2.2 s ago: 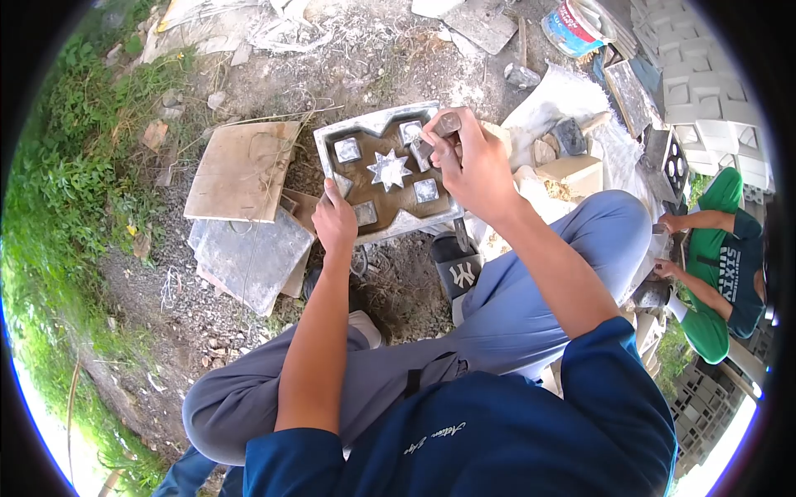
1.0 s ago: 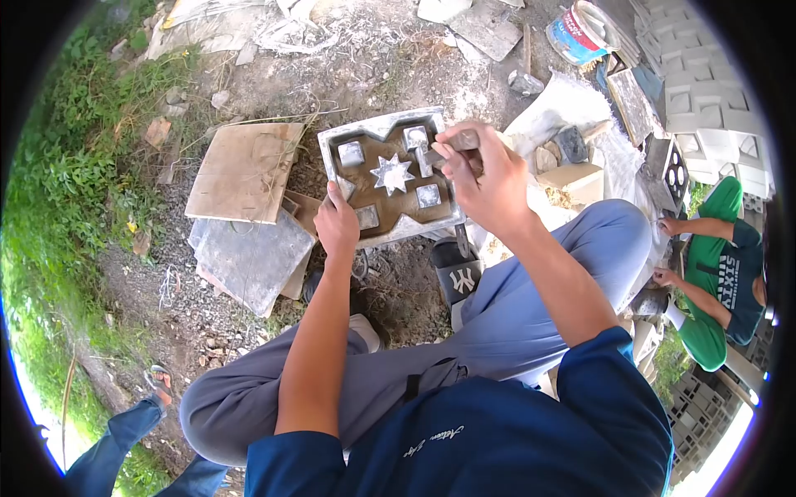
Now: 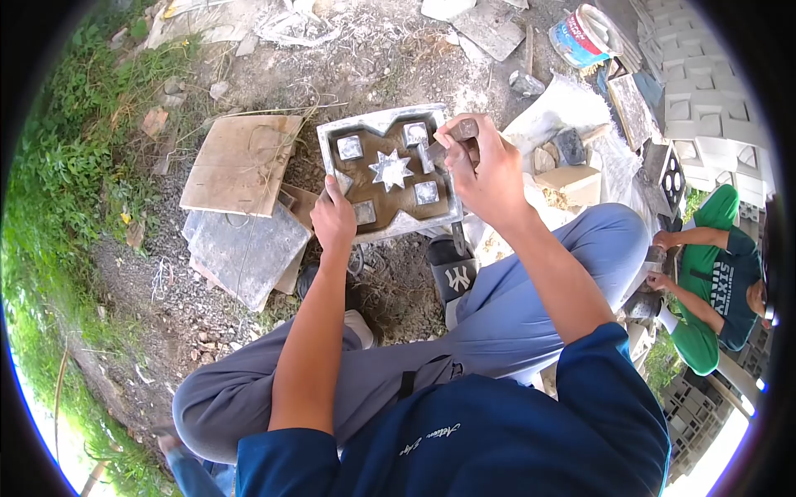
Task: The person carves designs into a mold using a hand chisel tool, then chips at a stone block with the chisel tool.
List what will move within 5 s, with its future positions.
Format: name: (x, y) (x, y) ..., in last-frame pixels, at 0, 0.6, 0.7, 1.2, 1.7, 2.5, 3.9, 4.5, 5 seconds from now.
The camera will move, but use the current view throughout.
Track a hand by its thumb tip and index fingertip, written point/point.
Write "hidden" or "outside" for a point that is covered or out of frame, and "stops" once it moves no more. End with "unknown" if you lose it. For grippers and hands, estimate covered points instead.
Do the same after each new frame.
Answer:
small hammer with wooden handle: (443, 145) (443, 147) (443, 148) (445, 144) (449, 139) (448, 144) (429, 138) (423, 116) (419, 90)
right hand: (447, 145)/(455, 131) (456, 140)/(459, 127) (453, 141)/(456, 129) (447, 143)/(459, 132) (452, 139)/(467, 123) (448, 140)/(469, 127) (420, 137)/(439, 121) (430, 119)/(442, 107) (446, 79)/(465, 68)

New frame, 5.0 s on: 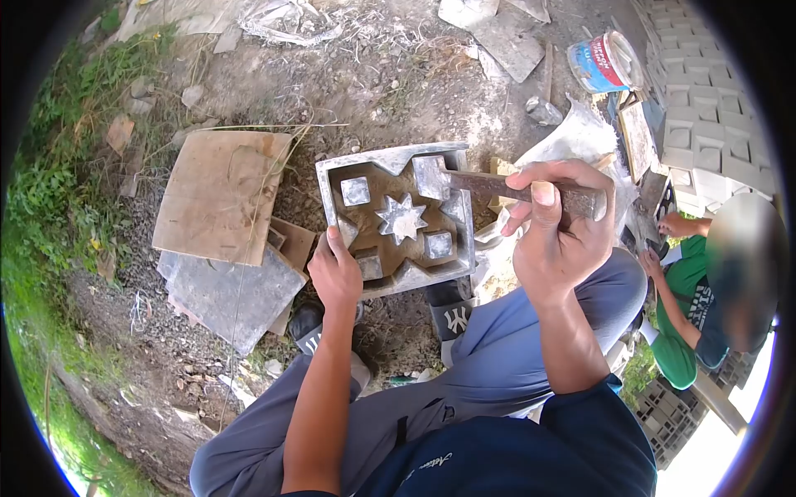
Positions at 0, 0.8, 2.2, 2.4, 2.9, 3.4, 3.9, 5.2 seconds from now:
small hammer with wooden handle: (491, 185) (448, 190) (452, 172) (441, 182) (442, 196) (431, 182) (456, 213) (446, 171)
left hand: (331, 227)/(341, 245) (332, 228)/(341, 243) (333, 226)/(341, 242) (332, 228)/(342, 243) (332, 228)/(342, 243) (332, 227)/(342, 239) (337, 229)/(338, 235) (468, 183)/(446, 174)
right hand: (535, 185)/(554, 167) (449, 194)/(466, 178) (460, 173)/(476, 168) (457, 179)/(467, 171) (453, 193)/(460, 184) (435, 172)/(439, 162) (464, 182)/(468, 170) (614, 253)/(625, 175)

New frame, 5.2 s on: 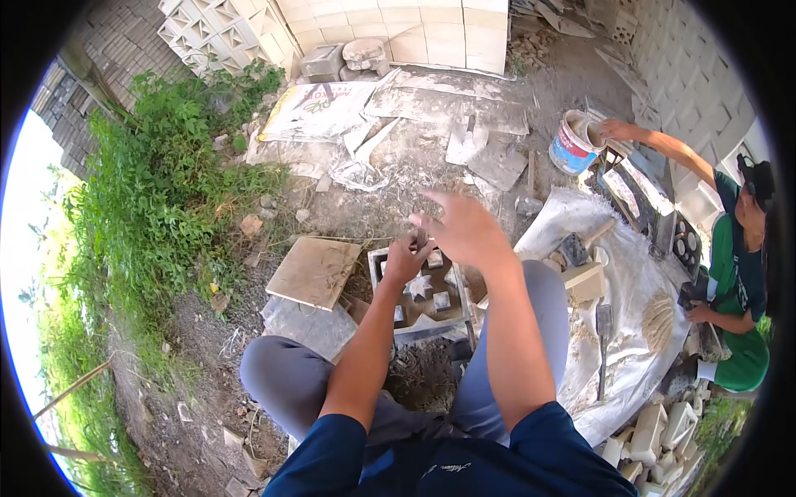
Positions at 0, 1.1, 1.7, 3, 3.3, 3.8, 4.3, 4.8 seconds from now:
small hammer with wooden handle: (420, 241) (412, 235) (413, 241) (415, 229) (400, 228) (419, 223) (408, 221) (404, 230)
left hand: (432, 244)/(423, 244) (375, 212)/(402, 228) (374, 222)/(392, 229) (393, 214)/(411, 237) (377, 219)/(401, 235) (405, 209)/(417, 231) (390, 208)/(409, 228) (387, 214)/(404, 233)
right hand: (422, 215)/(431, 192) (451, 170)/(453, 160) (448, 168)/(453, 161) (451, 185)/(454, 175) (452, 182)/(454, 174) (453, 184)/(454, 176) (451, 188)/(453, 177) (457, 186)/(460, 178)

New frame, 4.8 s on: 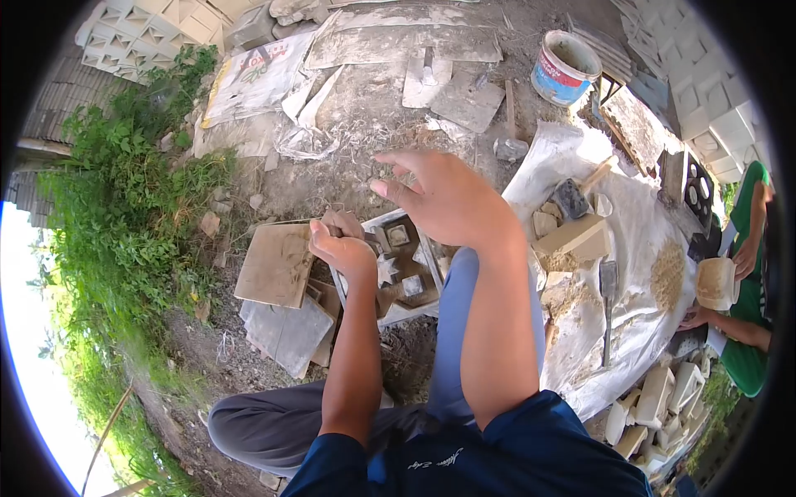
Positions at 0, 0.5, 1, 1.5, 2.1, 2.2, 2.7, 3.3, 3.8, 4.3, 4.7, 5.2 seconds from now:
small hammer with wooden handle: (338, 232) (376, 246) (371, 246) (356, 237) (372, 251) (376, 257) (386, 253) (395, 251) (401, 251) (393, 254) (397, 251) (397, 247)
left hand: (311, 219)/(341, 234) (322, 212)/(350, 234) (302, 226)/(334, 241) (277, 230)/(320, 236) (312, 240)/(350, 257) (331, 228)/(361, 247) (353, 206)/(362, 243) (361, 219)/(374, 252) (357, 242)/(372, 270) (346, 249)/(363, 275) (352, 219)/(369, 252) (357, 237)/(369, 268)

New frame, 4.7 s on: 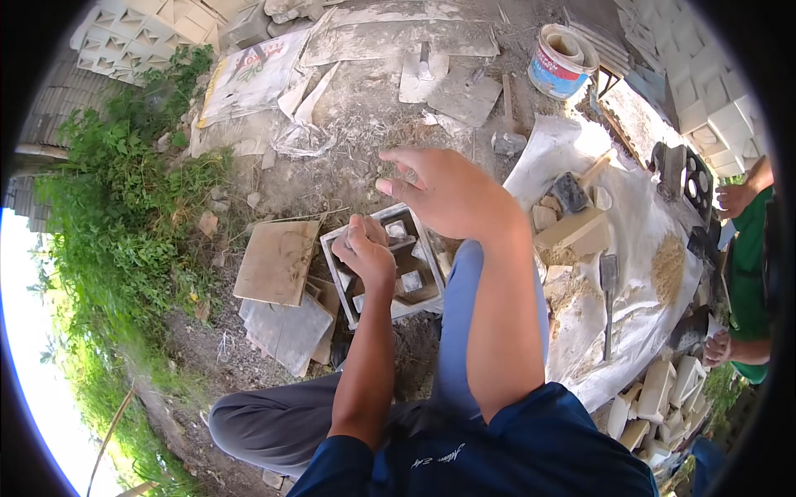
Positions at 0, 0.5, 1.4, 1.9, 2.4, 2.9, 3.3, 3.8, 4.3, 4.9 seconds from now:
left hand: (349, 215)/(367, 248) (355, 233)/(368, 263) (359, 224)/(358, 229) (362, 203)/(368, 226) (357, 204)/(360, 236) (366, 205)/(366, 239) (371, 210)/(373, 226) (367, 214)/(368, 243) (364, 204)/(372, 232) (412, 222)/(393, 252)
right hand: (381, 186)/(388, 159) (388, 184)/(394, 161) (388, 186)/(395, 158) (392, 187)/(396, 159) (390, 182)/(396, 157) (395, 181)/(403, 160) (397, 181)/(403, 159) (397, 186)/(404, 163) (392, 185)/(396, 160) (400, 183)/(406, 161)

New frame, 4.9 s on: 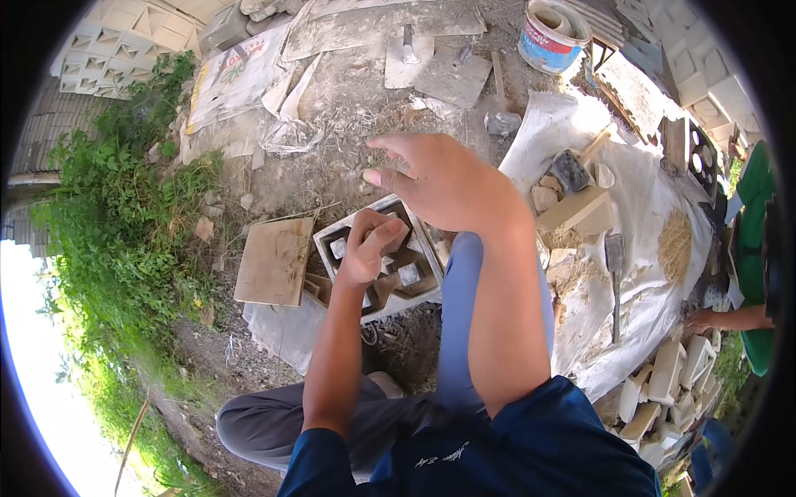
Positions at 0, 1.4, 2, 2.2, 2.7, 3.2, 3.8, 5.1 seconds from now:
small hammer with wooden handle: (391, 242) (379, 233) (387, 231) (391, 233) (394, 244) (323, 235) (317, 246) (329, 237)
left hand: (397, 220)/(381, 251) (350, 200)/(348, 238) (373, 201)/(365, 233) (387, 206)/(377, 239) (393, 234)/(385, 250) (246, 223)/(271, 262) (264, 239)/(289, 267) (271, 196)/(296, 224)
right hand: (377, 182)/(385, 155) (362, 183)/(367, 150) (372, 183)/(376, 149) (375, 179)/(382, 154) (370, 181)/(374, 146) (367, 182)/(375, 152) (360, 184)/(367, 150) (355, 192)/(364, 158)

